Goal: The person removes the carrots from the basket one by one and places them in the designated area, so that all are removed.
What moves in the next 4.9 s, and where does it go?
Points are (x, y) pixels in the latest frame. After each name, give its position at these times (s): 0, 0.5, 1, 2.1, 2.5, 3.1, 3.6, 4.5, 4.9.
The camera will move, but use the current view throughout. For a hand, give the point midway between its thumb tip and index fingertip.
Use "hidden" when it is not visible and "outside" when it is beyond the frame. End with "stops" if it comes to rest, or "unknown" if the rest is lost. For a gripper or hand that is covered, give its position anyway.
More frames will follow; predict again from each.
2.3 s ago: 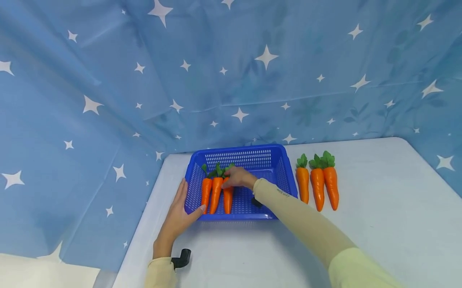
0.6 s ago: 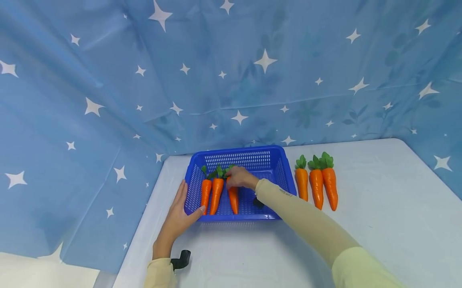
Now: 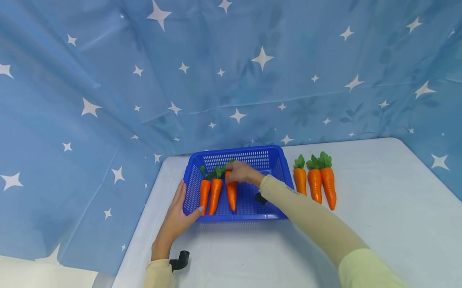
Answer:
orange toy carrot with green leaves: (232, 190) (234, 187) (241, 184) (263, 176) (280, 175) (296, 176) (315, 176) (341, 182) (349, 186)
right hand: (228, 177) (231, 173) (237, 170) (258, 158) (276, 155) (291, 154) (311, 155) (336, 159) (344, 165)

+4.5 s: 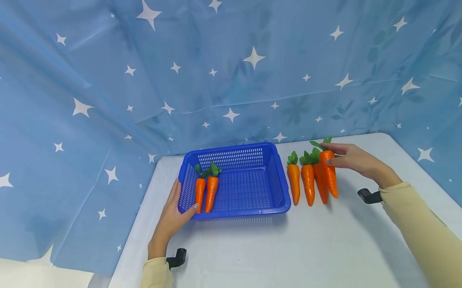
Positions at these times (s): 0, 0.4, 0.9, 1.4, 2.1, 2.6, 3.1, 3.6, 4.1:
orange toy carrot with green leaves: (330, 170) (338, 175) (340, 179) (333, 179) (331, 178) stops
right hand: (328, 154) (335, 159) (341, 163) (337, 164) (337, 164) (337, 151) (324, 140) (302, 133) (276, 133)

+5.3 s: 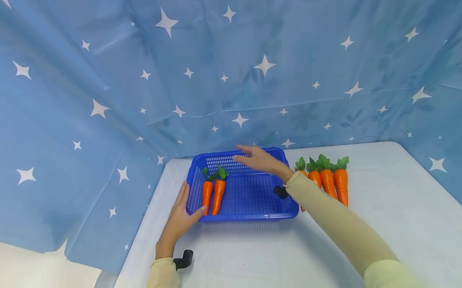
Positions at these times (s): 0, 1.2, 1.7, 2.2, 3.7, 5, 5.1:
right hand: (238, 152) (224, 172) (221, 178) (219, 181) (220, 189) (224, 180) (225, 180)

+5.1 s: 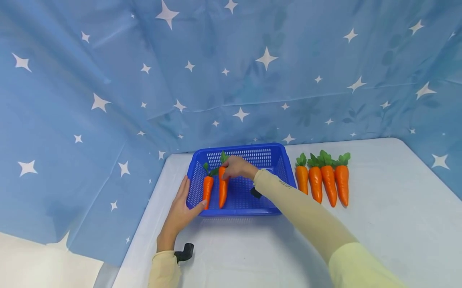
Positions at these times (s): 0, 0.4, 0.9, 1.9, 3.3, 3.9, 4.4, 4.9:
orange toy carrot with green leaves: (223, 186) (227, 183) (235, 177) (261, 166) (318, 167) (347, 169) (360, 176) hidden
right hand: (225, 175) (228, 173) (235, 168) (260, 156) (319, 156) (349, 156) (360, 164) unknown

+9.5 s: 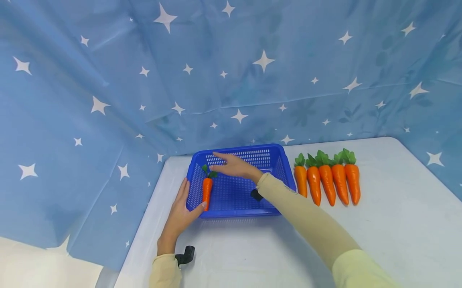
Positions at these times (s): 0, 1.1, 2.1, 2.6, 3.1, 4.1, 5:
right hand: (214, 161) (209, 175) (202, 184) (204, 186) (206, 188) (208, 186) (208, 180)

